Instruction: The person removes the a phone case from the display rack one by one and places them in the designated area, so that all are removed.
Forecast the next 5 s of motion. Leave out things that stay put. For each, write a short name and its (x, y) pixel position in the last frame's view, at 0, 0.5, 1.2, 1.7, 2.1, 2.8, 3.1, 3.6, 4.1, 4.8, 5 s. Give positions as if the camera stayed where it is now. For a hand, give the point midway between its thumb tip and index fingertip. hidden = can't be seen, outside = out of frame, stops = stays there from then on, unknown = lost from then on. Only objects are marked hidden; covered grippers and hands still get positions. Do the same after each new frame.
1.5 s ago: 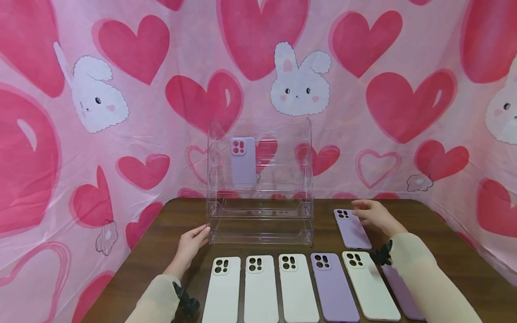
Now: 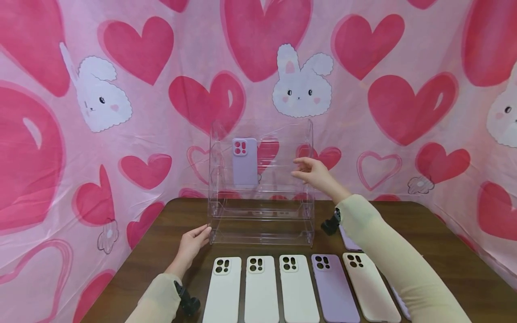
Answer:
purple phone case: (246, 163) (246, 163) (246, 163) (246, 163) (245, 163) (245, 164) (247, 164) (252, 159) (261, 158) (280, 161) (289, 165)
right hand: (293, 168) (275, 163) (259, 165) (255, 169) (254, 169) (254, 170) (256, 170) (262, 167) (270, 165) (290, 169) (300, 173)

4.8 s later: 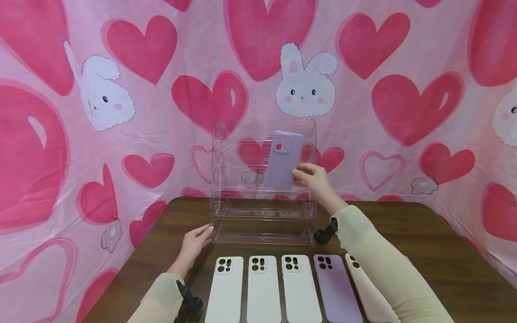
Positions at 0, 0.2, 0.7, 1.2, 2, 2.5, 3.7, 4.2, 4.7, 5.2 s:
purple phone case: (284, 161) (292, 165) (315, 168) (341, 168) (371, 184) (382, 205) hidden hidden (384, 231) (385, 231)
right hand: (294, 169) (304, 173) (326, 177) (352, 178) (386, 194) (399, 211) unknown

